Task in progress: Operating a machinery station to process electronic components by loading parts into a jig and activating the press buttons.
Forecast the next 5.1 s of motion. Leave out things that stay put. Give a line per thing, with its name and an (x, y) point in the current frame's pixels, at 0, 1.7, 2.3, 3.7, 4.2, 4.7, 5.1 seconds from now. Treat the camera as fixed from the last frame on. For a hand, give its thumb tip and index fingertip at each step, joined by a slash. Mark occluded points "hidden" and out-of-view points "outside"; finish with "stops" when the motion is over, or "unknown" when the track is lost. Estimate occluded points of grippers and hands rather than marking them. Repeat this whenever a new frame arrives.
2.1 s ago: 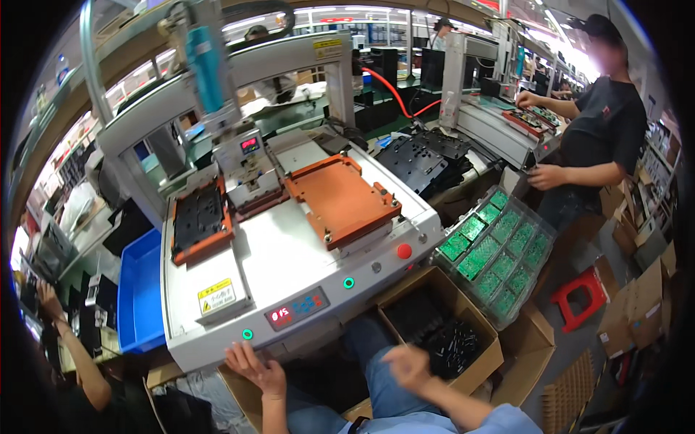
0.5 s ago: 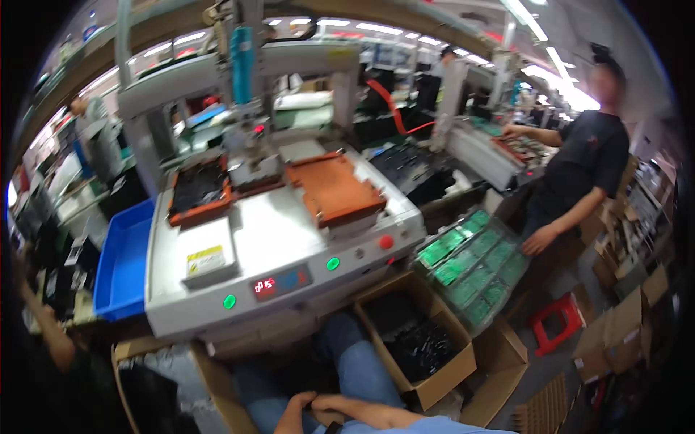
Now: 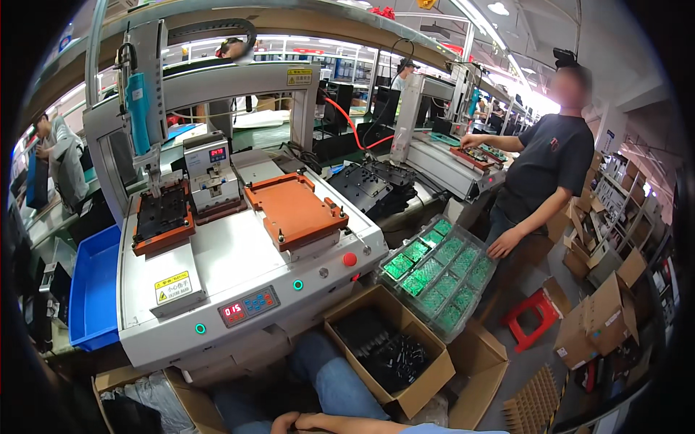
left hand: (294, 408)/(299, 409) outside outside outside outside outside outside
right hand: (335, 425)/(331, 426) outside outside (285, 427)/(286, 428) stops

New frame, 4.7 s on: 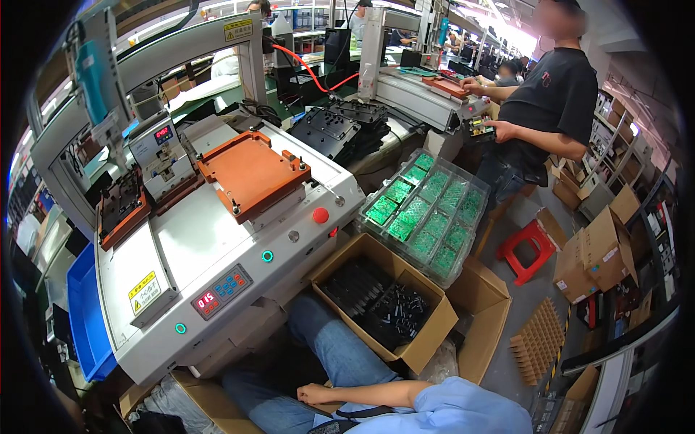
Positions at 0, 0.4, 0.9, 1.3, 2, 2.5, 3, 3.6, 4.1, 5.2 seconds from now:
black plastic housing: hidden hidden hidden hidden hidden hidden (194, 412) (305, 363) (288, 388) (289, 388)
left hand: outside outside outside/(236, 432) (236, 432)/(222, 429) (189, 433)/(175, 430) outside outside (288, 388)/(263, 372) (277, 396)/(271, 385) (273, 393)/(269, 382)
right hand: (300, 397)/(299, 399) (299, 399)/(298, 400) (286, 399)/(281, 398) outside (325, 351)/(314, 350) (313, 357)/(305, 354) (271, 373)/(268, 382) (311, 353)/(306, 345) (339, 326)/(335, 321) (395, 299)/(402, 296)

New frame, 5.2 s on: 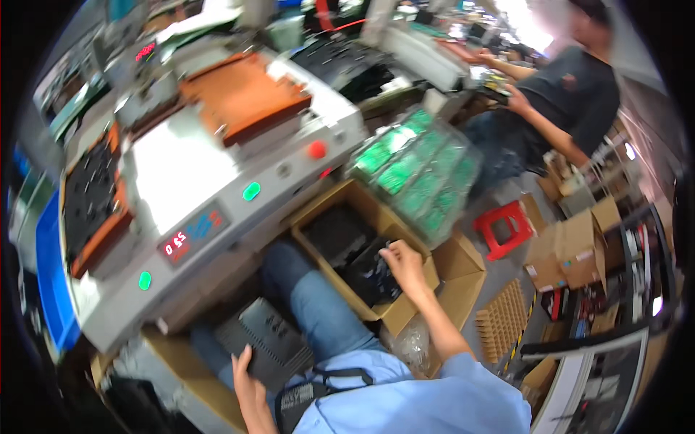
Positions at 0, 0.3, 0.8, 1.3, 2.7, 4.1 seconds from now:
black plastic housing: (264, 342) (263, 321) (255, 316) (261, 324) (259, 349) (269, 340)
small clear and black insert: (382, 248) (323, 275) (276, 293) (287, 303) (274, 329) hidden
black plastic cover panel: hidden hidden hidden (341, 229) (350, 226) (270, 339)
left hand: (247, 348)/(242, 334) (255, 334)/(246, 320) (262, 334)/(247, 321) (261, 341)/(245, 325) (245, 356)/(238, 342) (235, 333)/(253, 327)
right hand: (384, 252)/(390, 250) (326, 280)/(328, 281) (286, 301)/(287, 292) (287, 307)/(284, 292) (345, 217)/(351, 215) (311, 362)/(281, 344)

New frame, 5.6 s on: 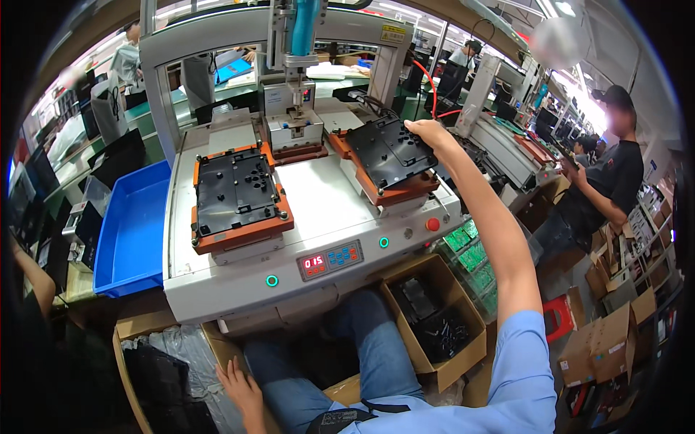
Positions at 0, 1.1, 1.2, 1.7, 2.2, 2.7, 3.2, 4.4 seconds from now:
black plastic housing: (391, 151) (366, 132) stops
right hand: (403, 122)/(404, 136) (388, 127)/(393, 127) (387, 127)/(389, 126) (430, 146)/(432, 146) (431, 173)/(433, 172) (375, 259)/(391, 225) (371, 262)/(387, 235) (261, 168)/(281, 182)

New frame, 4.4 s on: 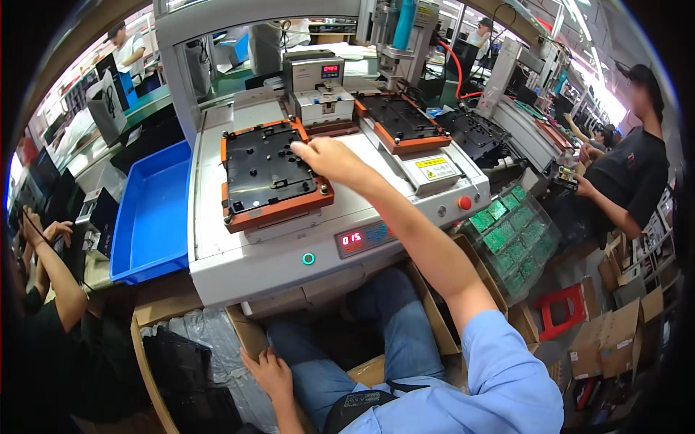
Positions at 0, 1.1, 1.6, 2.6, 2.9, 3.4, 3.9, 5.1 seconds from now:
black plastic housing: (267, 166) (515, 124) (484, 125) hidden hidden hidden hidden hidden
left hand: (275, 360)/(270, 350) (274, 361)/(264, 354) (269, 367)/(259, 359) (496, 432)/(547, 369) outside/(572, 430) (264, 340)/(250, 326) (224, 359)/(212, 351) (218, 360)/(210, 354)
right hand: (293, 145)/(312, 160) (536, 132)/(531, 130) (515, 120)/(509, 127) (417, 300)/(420, 287) (425, 287)/(425, 275) (422, 286)/(422, 281) (424, 288)/(422, 282) (415, 290)/(416, 283)

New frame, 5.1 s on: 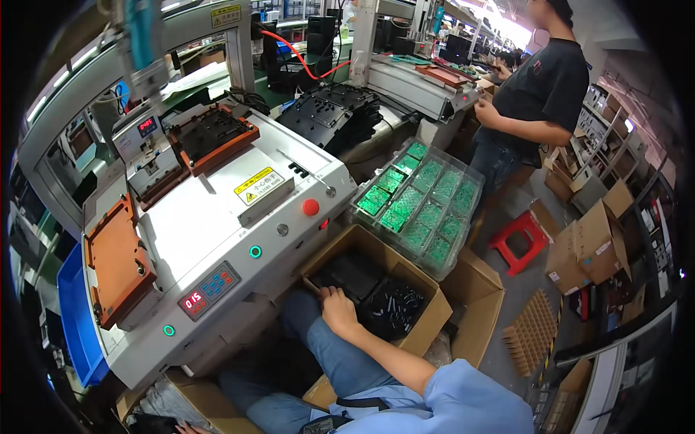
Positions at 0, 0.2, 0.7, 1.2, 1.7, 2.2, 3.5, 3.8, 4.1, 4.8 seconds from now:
black plastic housing: hidden hidden hidden hidden hidden hidden (172, 411) (274, 397) (298, 380) (253, 370)
left hand: (191, 426)/(183, 423) (190, 427)/(184, 425) (190, 428)/(186, 426) (191, 427)/(186, 425) (190, 427)/(186, 425) (190, 427)/(183, 424) (207, 425)/(201, 424) (279, 417)/(267, 414) (256, 405)/(248, 381) (234, 402)/(230, 389)
right hand: (325, 301)/(324, 293) (321, 300)/(322, 294) (323, 300)/(324, 294) (322, 299)/(324, 294) (323, 301)/(324, 294) (322, 299)/(323, 292) (326, 297)/(324, 285) (293, 376)/(271, 344) (314, 365)/(308, 355) (319, 374)/(313, 365)

